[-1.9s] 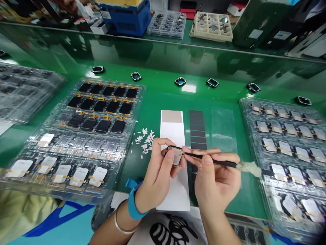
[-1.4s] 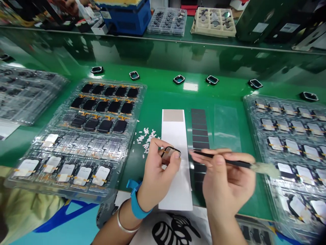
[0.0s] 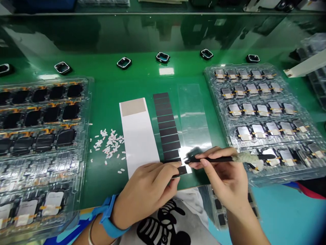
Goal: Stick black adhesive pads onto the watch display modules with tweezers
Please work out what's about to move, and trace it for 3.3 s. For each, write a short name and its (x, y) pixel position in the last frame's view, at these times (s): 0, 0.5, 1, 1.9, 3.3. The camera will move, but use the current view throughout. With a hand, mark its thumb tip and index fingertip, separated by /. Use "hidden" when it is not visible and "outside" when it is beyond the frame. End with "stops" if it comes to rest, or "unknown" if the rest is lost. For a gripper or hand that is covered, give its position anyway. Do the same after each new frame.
black tweezers with taped handle: (228, 159) (217, 152) (215, 152) (207, 164) (196, 166)
watch display module: (174, 176) hidden hidden (143, 157) (138, 151)
small black adhesive pad: hidden (180, 161) (179, 161) (146, 159) hidden
left hand: (175, 176)/(178, 177) (173, 172)/(179, 170) (173, 171)/(179, 168) (157, 155)/(164, 149) (150, 153)/(151, 127)
right hand: (202, 160)/(207, 157) (194, 155)/(198, 153) (195, 155)/(200, 153) (173, 158)/(184, 160) (166, 155)/(177, 160)

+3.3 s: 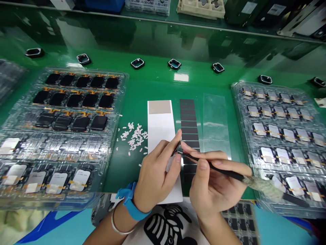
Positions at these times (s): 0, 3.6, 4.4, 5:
black tweezers with taped handle: (237, 176) (236, 162) (180, 171) (182, 151)
watch display module: (177, 150) (28, 147) stops
watch display module: (45, 120) (111, 154) (155, 152) (156, 155)
left hand: (178, 154)/(182, 130) (114, 150)/(118, 151) (161, 151)/(163, 152) (162, 154)/(164, 156)
right hand: (198, 159)/(217, 166) (205, 158)/(196, 163) (171, 150)/(163, 146) (165, 139)/(165, 144)

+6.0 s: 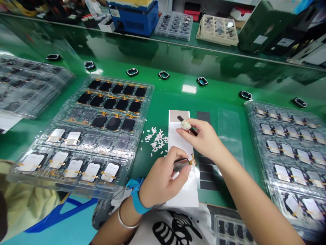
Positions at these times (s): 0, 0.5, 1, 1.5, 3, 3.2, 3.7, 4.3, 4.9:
black tweezers with taped handle: (193, 131) (202, 143) (201, 149) (200, 149) (213, 112) (213, 113) (214, 113) (214, 114) (206, 105)
watch display module: (181, 164) (172, 154) (174, 153) (173, 152) (189, 157) stops
left hand: (188, 166)/(188, 161) (177, 152)/(175, 153) (174, 151)/(175, 150) (177, 152)/(175, 150) (190, 160)/(195, 160) stops
right hand: (178, 132)/(182, 135) (180, 151)/(179, 156) (180, 149)/(181, 155) (180, 149)/(183, 157) (195, 113)/(200, 114) (195, 112)/(199, 114) (195, 113)/(199, 115) (194, 115)/(198, 117) (192, 106)/(197, 108)

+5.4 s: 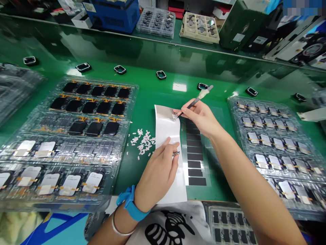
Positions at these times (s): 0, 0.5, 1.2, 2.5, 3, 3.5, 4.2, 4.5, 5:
black tweezers with taped handle: (194, 103) (185, 105) (221, 140) (210, 152) (214, 157) (251, 163) (238, 174) (238, 174) (257, 176)
watch display module: (176, 154) (175, 153) (165, 151) (169, 152) (169, 153) (164, 153) (197, 183) (198, 182) (188, 175)
small gray adhesive patch: (174, 117) (172, 121) (176, 149) (172, 151) hidden hidden hidden hidden hidden
small black adhesive pad: hidden hidden hidden hidden hidden hidden (204, 173) (204, 172) (215, 169)
left hand: (177, 156)/(180, 155) (177, 157)/(180, 155) (168, 146)/(166, 146) (168, 147)/(171, 148) (170, 149)/(168, 149) (170, 150)/(164, 150) (201, 183)/(198, 183) (200, 180)/(199, 182) (193, 175)/(199, 173)
right hand: (180, 107)/(185, 109) (172, 111)/(178, 111) (202, 139)/(207, 141) (191, 147)/(198, 151) (192, 151)/(199, 155) (228, 155)/(239, 159) (217, 173)/(221, 172) (217, 173)/(220, 172) (231, 169)/(239, 172)

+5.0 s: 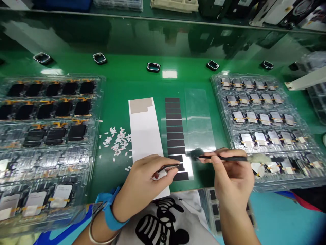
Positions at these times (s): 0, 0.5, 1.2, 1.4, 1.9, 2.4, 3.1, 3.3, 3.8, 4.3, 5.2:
black tweezers with taped handle: (237, 159) (213, 169) (201, 170) (201, 168) (202, 168) (202, 166) (204, 169) stops
watch display module: (167, 169) (154, 161) (151, 152) stops
small black adhesive pad: (195, 158) (159, 162) hidden hidden hidden hidden hidden hidden hidden hidden hidden
left hand: (173, 168)/(178, 165) (161, 158)/(170, 151) (156, 157)/(160, 131) stops
right hand: (212, 156)/(220, 157) (182, 163)/(192, 166) (172, 160)/(180, 163) (173, 159)/(181, 162) (172, 160)/(181, 160) (174, 158)/(184, 161) (173, 159)/(183, 159) (170, 161)/(180, 162) stops

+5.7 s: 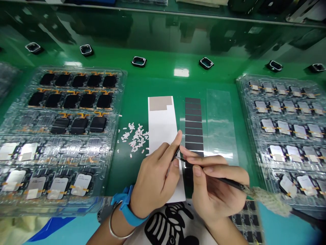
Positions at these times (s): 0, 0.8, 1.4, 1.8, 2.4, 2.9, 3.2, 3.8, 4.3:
black tweezers with taped handle: (239, 186) (241, 186) hidden hidden (229, 178) (182, 203) (176, 179) (161, 125) (182, 141)
watch display module: (176, 154) (176, 156) (167, 166) (86, 153) (85, 156) stops
watch display module: (60, 125) (60, 125) (60, 125) (60, 125) (55, 125) (144, 168) (147, 154) (159, 167) (146, 154)
left hand: (176, 158)/(183, 132) (175, 156)/(184, 133) (167, 171)/(175, 154) (90, 152)/(97, 147) (54, 117)/(57, 122) (151, 167)/(155, 168) (152, 153)/(158, 150) (164, 167)/(169, 168) (149, 153)/(149, 153)

